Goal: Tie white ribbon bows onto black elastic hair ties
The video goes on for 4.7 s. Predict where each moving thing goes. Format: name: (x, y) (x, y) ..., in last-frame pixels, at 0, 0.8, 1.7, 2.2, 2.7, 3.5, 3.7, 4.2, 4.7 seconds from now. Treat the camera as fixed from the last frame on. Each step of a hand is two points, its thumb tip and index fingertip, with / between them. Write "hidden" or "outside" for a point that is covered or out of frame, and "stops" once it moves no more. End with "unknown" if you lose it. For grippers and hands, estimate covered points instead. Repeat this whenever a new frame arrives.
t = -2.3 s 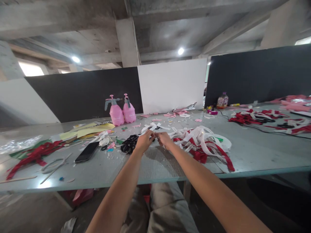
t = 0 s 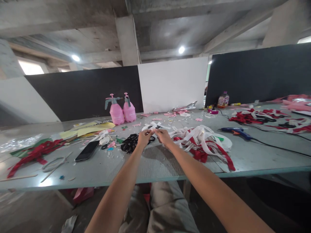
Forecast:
left hand: (154, 132)/(153, 135) (155, 132)/(154, 136) (150, 130)/(150, 135) (151, 131)/(150, 131) (153, 132)/(149, 129) (154, 134)/(153, 134) (154, 136)/(155, 135) (153, 137)/(154, 137) (152, 134)/(153, 134)

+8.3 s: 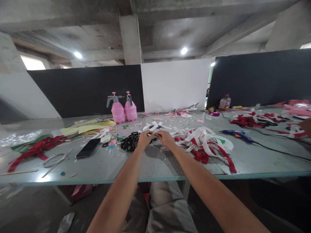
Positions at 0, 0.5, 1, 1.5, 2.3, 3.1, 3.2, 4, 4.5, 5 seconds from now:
black elastic hair tie: (149, 135) (150, 135) (148, 132) (149, 134) (141, 132) (149, 135) stops
left hand: (154, 134)/(154, 135) (154, 135)/(155, 136) (152, 131)/(152, 130) (154, 132)/(155, 134) (146, 131)/(147, 132) (153, 135)/(154, 135) (153, 136)/(154, 136) (151, 137)/(151, 137) (154, 133)/(153, 133) (154, 134)/(153, 134)

